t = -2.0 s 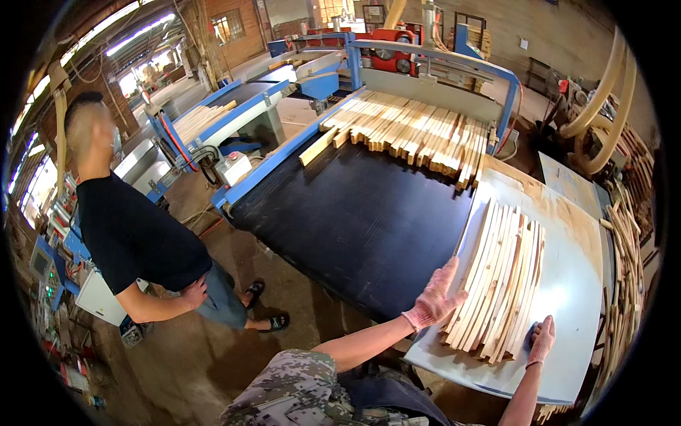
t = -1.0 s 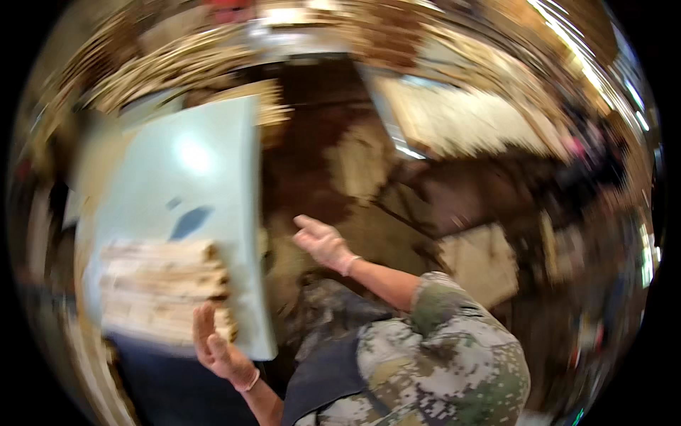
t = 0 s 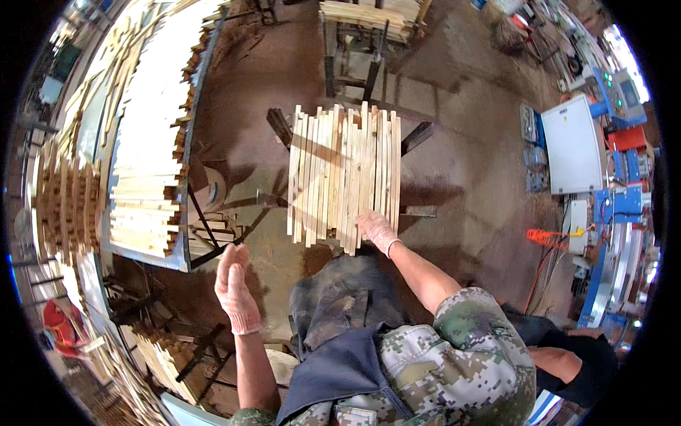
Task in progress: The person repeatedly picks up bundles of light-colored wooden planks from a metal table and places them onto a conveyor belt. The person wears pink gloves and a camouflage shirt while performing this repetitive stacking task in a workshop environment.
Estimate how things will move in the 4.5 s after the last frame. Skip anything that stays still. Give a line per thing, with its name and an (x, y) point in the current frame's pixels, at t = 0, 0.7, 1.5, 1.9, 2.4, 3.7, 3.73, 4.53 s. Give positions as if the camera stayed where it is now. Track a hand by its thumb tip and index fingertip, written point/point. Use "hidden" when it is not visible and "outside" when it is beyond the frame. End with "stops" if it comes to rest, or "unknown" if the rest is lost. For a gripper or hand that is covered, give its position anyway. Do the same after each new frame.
wide bundle of wooden strips: (344, 176) (344, 172) (347, 178) (342, 219) (344, 221) (219, 242) (203, 253) outside
left hand: (236, 264)/(233, 246) (299, 215)/(289, 220) (300, 220)/(282, 223) (294, 250)/(290, 259) (299, 244)/(297, 248) (226, 353)/(204, 333) (225, 367)/(204, 347) outside
right hand: (356, 221)/(357, 215) (396, 219)/(398, 226) (389, 222)/(396, 220) (395, 250)/(393, 252) (391, 236)/(390, 239) (348, 195)/(348, 186) (335, 203)/(333, 191) (146, 399)/(151, 392)

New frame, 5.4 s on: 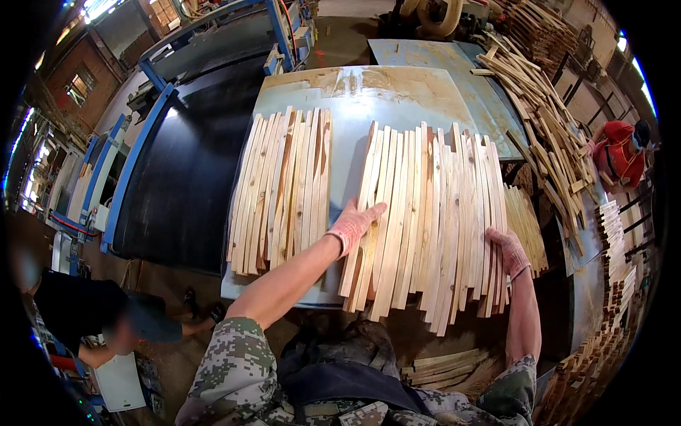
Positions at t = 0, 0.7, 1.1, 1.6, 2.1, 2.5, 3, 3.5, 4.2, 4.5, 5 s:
batch of pale wooden strips: (280, 192) (270, 197) (267, 201) (254, 212) (301, 193) (311, 206) stops
wide bundle of wooden strips: (428, 218) (388, 195) (385, 195) (393, 196) (407, 192) (434, 196) stops
left hand: (388, 205)/(352, 200) (275, 195)/(249, 181) (270, 204)/(243, 192) (281, 202)/(249, 200) (348, 178)/(319, 158) (531, 237)/(527, 215) (536, 379)/(534, 376) (493, 420)/(489, 417) (481, 423)/(478, 418) stops
right hand: (490, 229)/(486, 228) (461, 193)/(456, 187) (451, 192)/(449, 183) (440, 193)/(440, 183) (438, 200)/(450, 191) (526, 296)/(508, 283) (508, 405)/(503, 395) (451, 424)/(446, 420) outside outside outside

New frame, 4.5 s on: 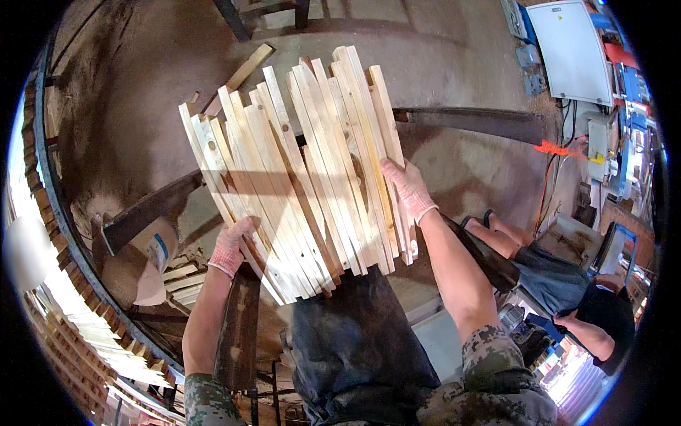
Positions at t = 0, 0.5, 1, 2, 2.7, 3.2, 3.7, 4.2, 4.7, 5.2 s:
wide bundle of knotty wooden strips: (303, 179) (307, 171) (301, 117) hidden outside outside outside outside outside outside
handful of pale wooden strips: hidden hidden hidden hidden hidden hidden hidden outside outside (435, 421)
left hand: (247, 219)/(252, 219) (243, 228)/(246, 221) (215, 234)/(221, 211) unknown
right hand: (383, 160)/(383, 159) (392, 168)/(396, 158) (440, 196)/(444, 172) (565, 316)/(545, 162) outside outside outside outside stops

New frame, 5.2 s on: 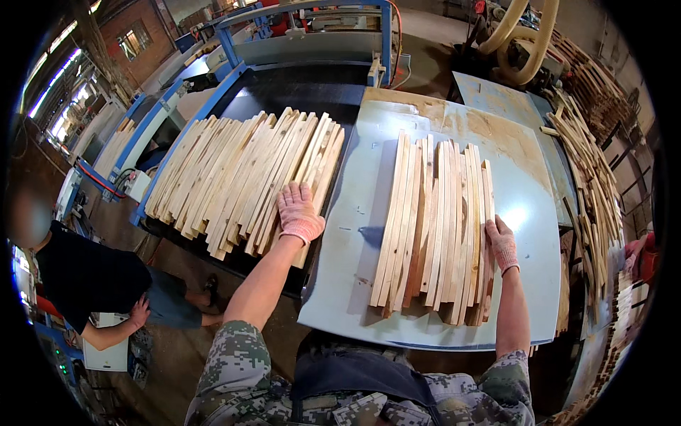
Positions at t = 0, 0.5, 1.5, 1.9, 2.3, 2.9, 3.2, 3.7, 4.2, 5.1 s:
wide bundle of knotty wooden strips: (436, 226) (439, 224) (427, 242) stops
handful of pale wooden strips: (314, 186) (308, 186) (315, 109) stops
left hand: (317, 216)/(301, 183) (315, 212)/(293, 175) (146, 187)/(127, 180) (143, 191)/(130, 181) (180, 258)/(179, 219) (375, 397)/(395, 380) outside outside outside outside/(422, 414)
right hand: (490, 221)/(496, 217) (392, 238)/(410, 208) (343, 205)/(357, 187) (323, 208)/(343, 196) (288, 263)/(302, 248) outside outside outside outside outside

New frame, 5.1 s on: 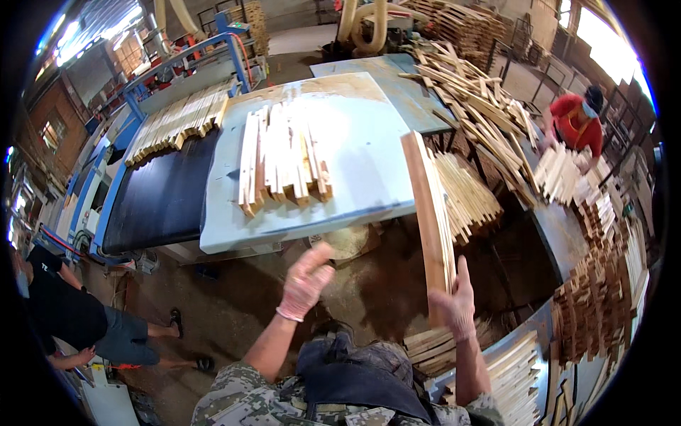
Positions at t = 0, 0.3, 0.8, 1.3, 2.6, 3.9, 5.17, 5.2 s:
wide bundle of knotty wooden strips: (283, 154) (283, 154) (280, 154) (266, 155) hidden hidden hidden hidden
small bundle of wooden strips: (431, 218) (354, 144) (334, 144) (304, 143) hidden hidden hidden hidden
bundle of whitish wooden strips: (631, 277) (631, 277) (631, 277) (631, 277) (631, 277) (631, 277) (623, 291) (623, 291)
left hand: (329, 271)/(326, 249) (248, 200)/(235, 188) (267, 181)/(247, 172) (238, 195)/(226, 182) (517, 223)/(521, 218) (630, 218)/(632, 220) (642, 266)/(639, 272) (644, 262)/(641, 270)
right hand: (433, 293)/(459, 261) (367, 186)/(390, 157) (343, 149)/(349, 158) (312, 159)/(318, 164) (522, 326)/(518, 326) unknown

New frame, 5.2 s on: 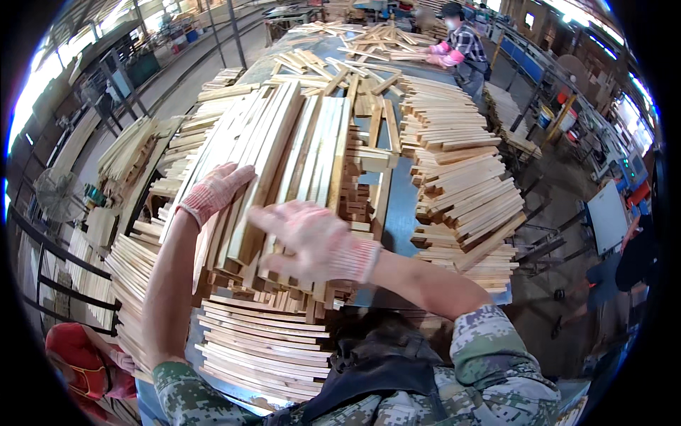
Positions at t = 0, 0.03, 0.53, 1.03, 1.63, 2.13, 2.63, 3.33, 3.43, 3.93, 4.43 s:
bundle of whitish wooden strips: (279, 186) (279, 187) (263, 193) (293, 199) (291, 205) (284, 194) (310, 271) outside outside (554, 425) outside
left hand: (249, 168)/(241, 164) (239, 164)/(233, 160) (196, 179)/(191, 195) (218, 233)/(221, 243) (232, 236)/(224, 207) (222, 242)/(210, 212) (281, 372)/(210, 324) unknown
right hand: (265, 265)/(258, 208) (275, 255)/(271, 198) (334, 199)/(356, 178) (382, 177)/(376, 166) (366, 178)/(363, 168) (372, 180)/(365, 152) (398, 202)/(371, 168) (486, 357)/(417, 384) (525, 375)/(463, 423) outside outside

